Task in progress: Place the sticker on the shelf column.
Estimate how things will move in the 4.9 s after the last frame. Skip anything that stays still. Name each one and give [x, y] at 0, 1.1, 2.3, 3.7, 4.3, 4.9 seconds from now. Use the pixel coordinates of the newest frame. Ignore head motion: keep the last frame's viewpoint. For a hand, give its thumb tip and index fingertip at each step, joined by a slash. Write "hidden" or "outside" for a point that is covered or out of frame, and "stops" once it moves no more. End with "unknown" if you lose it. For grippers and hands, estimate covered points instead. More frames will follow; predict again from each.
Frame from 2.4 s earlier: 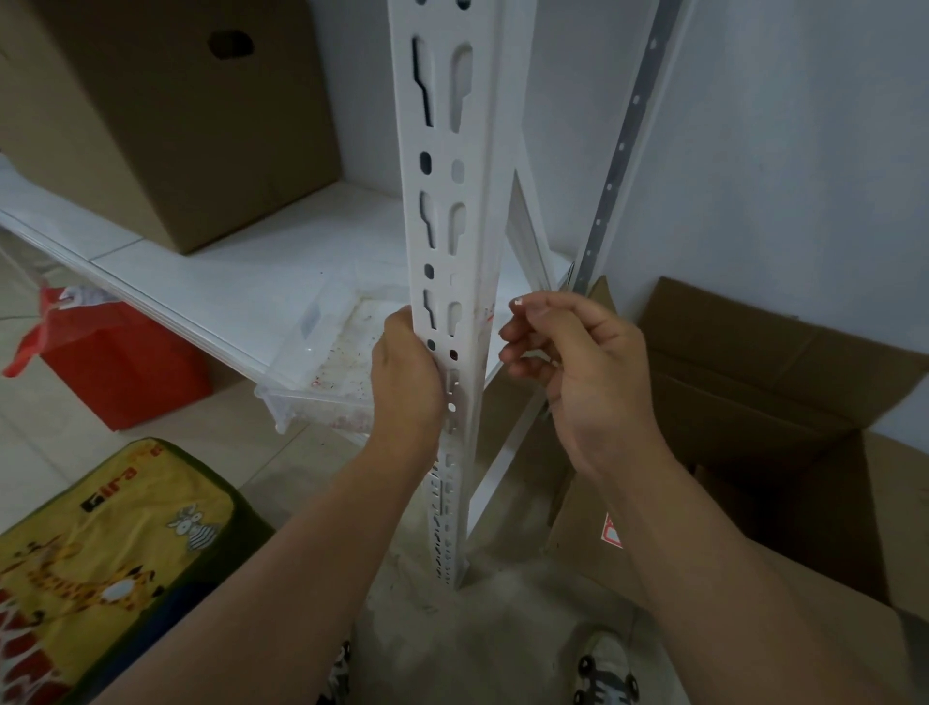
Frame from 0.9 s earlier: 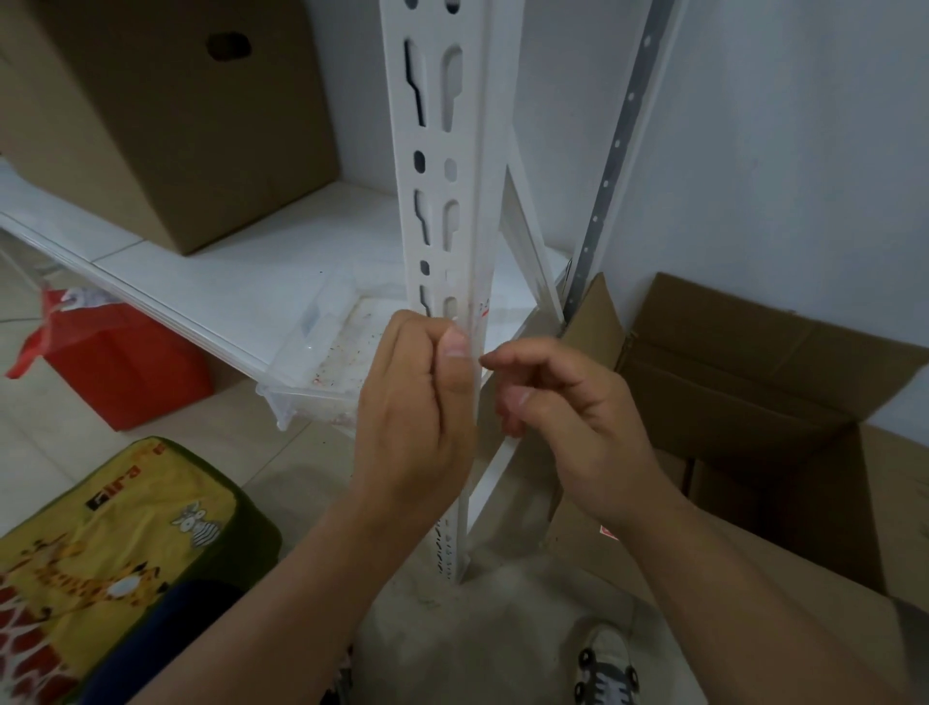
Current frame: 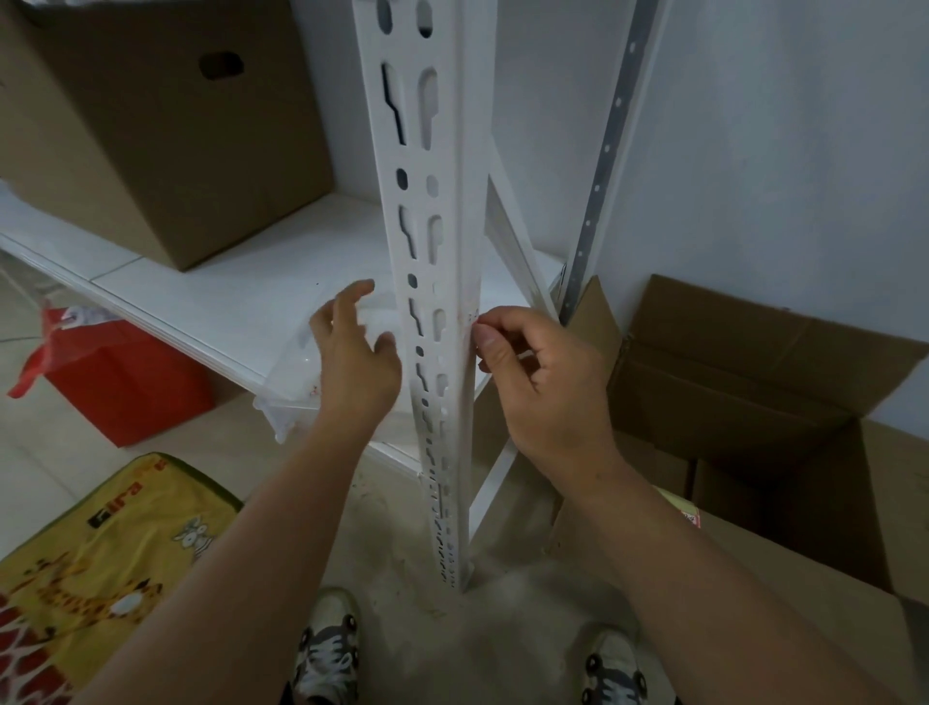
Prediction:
small sticker scrap: [472, 318] [472, 318] [472, 318] [478, 314] [492, 357] [502, 358]
left hand: [398, 328]/[390, 297] [403, 314]/[447, 332] [391, 325]/[438, 336] [395, 327]/[437, 346] [379, 330]/[420, 338] [494, 364]/[499, 356]
right hand: [483, 326]/[472, 317] [483, 325]/[475, 303] [489, 328]/[472, 307] [480, 320]/[476, 310] [497, 358]/[486, 366] [495, 378]/[486, 372]

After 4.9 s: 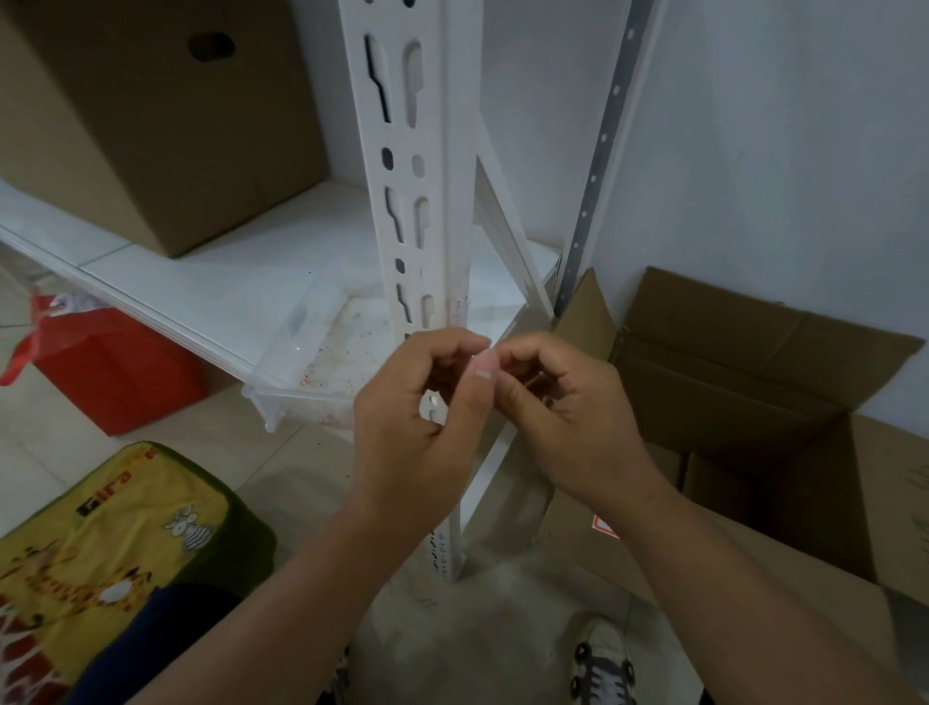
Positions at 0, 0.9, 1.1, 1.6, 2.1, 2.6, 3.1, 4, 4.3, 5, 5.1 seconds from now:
left hand: [481, 351]/[487, 344] [411, 314]/[434, 359] [372, 294]/[401, 365] [344, 280]/[355, 336] [396, 307]/[388, 294] [401, 312]/[447, 327] [401, 312]/[443, 323] [397, 309]/[440, 328] stops
right hand: [483, 365]/[475, 361] [456, 374]/[468, 365] [478, 344]/[474, 333] [474, 334]/[472, 297] [467, 336]/[471, 295] [472, 315]/[472, 300] [472, 316]/[469, 311] [470, 310]/[462, 298] [472, 307]/[463, 301] [466, 303]/[464, 287] [466, 304]/[464, 289]

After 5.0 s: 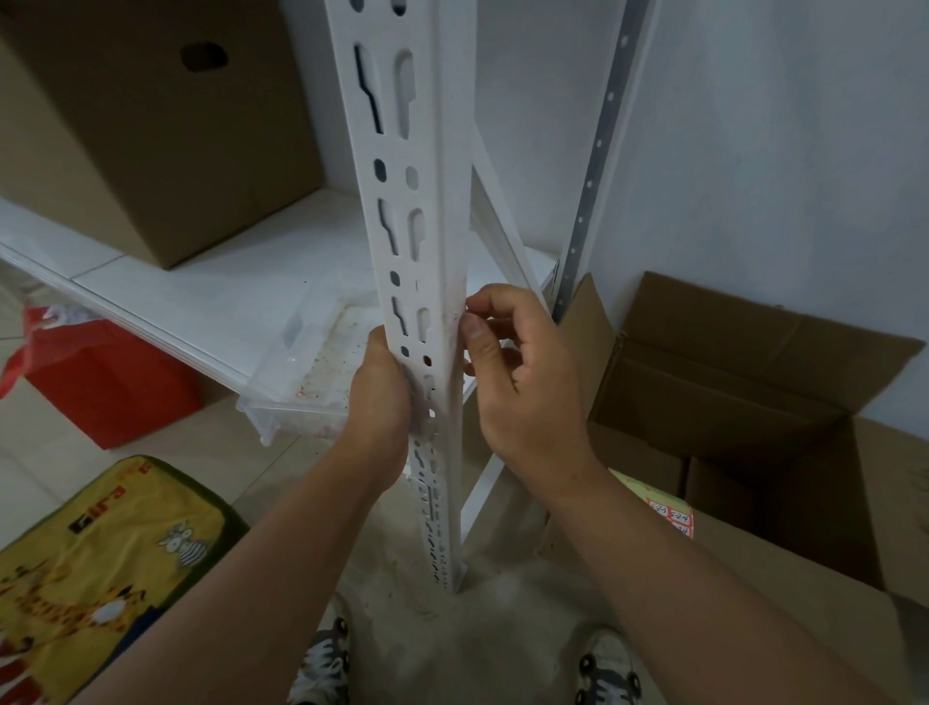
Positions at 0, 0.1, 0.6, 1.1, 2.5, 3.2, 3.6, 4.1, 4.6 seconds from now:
right hand: [464, 315]/[461, 298] [464, 316]/[461, 301] [461, 310]/[461, 308] [464, 309]/[461, 313] [462, 309]/[459, 307] [480, 315]/[468, 316] [473, 313]/[458, 312] [475, 317]/[452, 318] [473, 311]/[458, 310]

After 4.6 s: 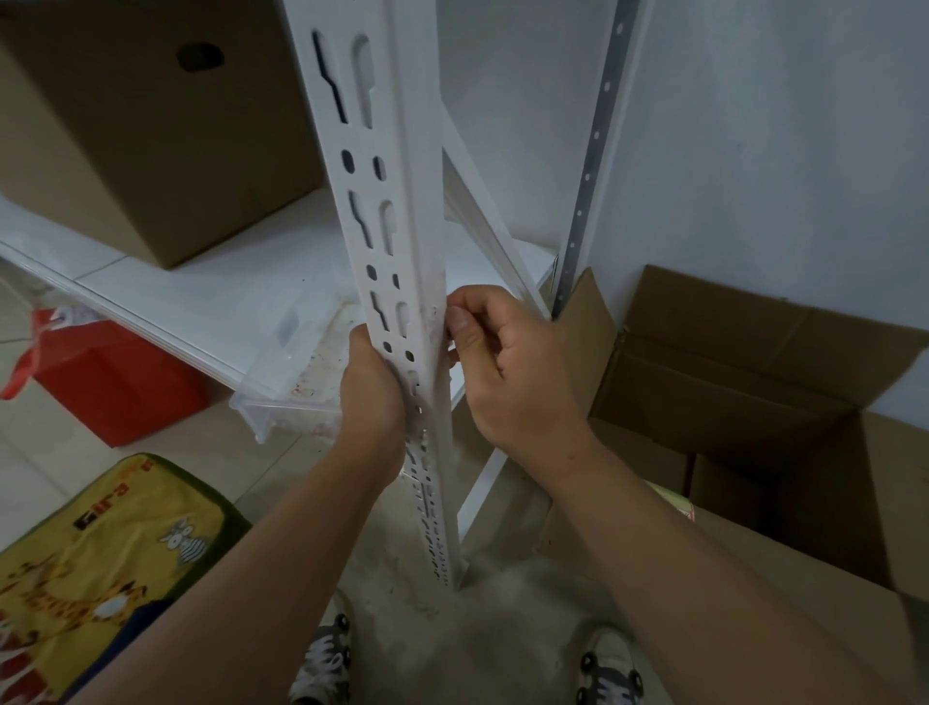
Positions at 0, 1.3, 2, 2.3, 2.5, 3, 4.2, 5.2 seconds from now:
left hand: [373, 323]/[428, 332] [368, 318]/[427, 325] [373, 323]/[434, 330] [366, 323]/[427, 331] [349, 326]/[367, 317] [478, 342]/[484, 345] [436, 324]/[459, 323] [376, 328]/[361, 308]
right hand: [455, 306]/[442, 305] [460, 304]/[442, 310] [453, 296]/[439, 303] [466, 309]/[445, 315] [481, 321]/[459, 310] [484, 345]/[482, 357] [463, 330]/[457, 353] [451, 313]/[434, 311]

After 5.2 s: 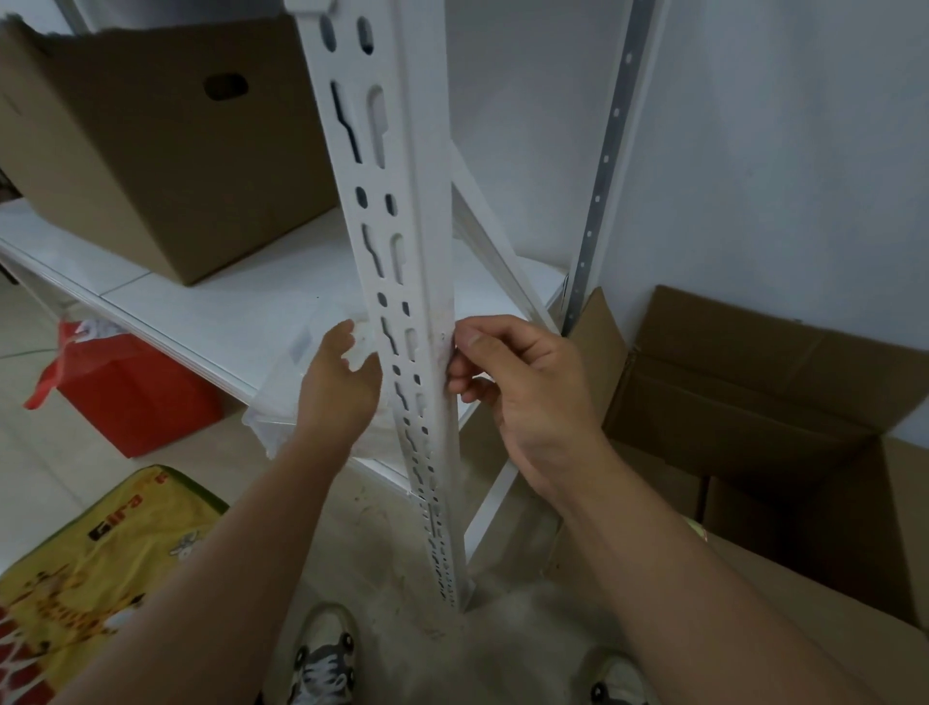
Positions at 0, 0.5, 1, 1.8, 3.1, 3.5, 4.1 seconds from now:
left hand: [387, 349]/[372, 328] [413, 335]/[444, 374] [411, 336]/[445, 361] [407, 331]/[441, 359] [395, 335]/[428, 352] [394, 335]/[429, 361] [393, 335]/[431, 345]

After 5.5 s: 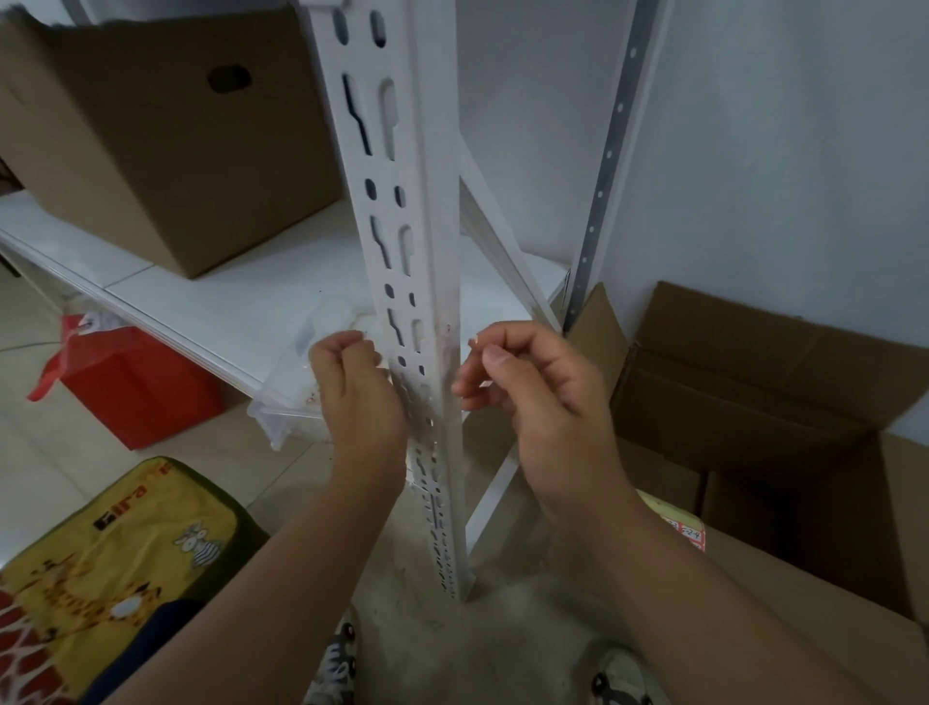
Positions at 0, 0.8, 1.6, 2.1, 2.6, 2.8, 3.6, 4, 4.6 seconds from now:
small sticker scrap: [472, 343] [452, 356] hidden hidden hidden hidden hidden hidden hidden
left hand: [359, 345]/[376, 340] [433, 348]/[433, 351] [332, 294]/[355, 340] [367, 335]/[376, 377] [404, 332]/[400, 334] [391, 335]/[407, 344] [391, 341]/[413, 351] [411, 351]/[422, 375] [413, 359]/[430, 376]
right hand: [490, 352]/[464, 353] [489, 401]/[433, 382] [455, 327]/[439, 362] [455, 329]/[442, 361] [454, 335]/[442, 362] [458, 339]/[443, 360] [455, 342]/[445, 361] stops

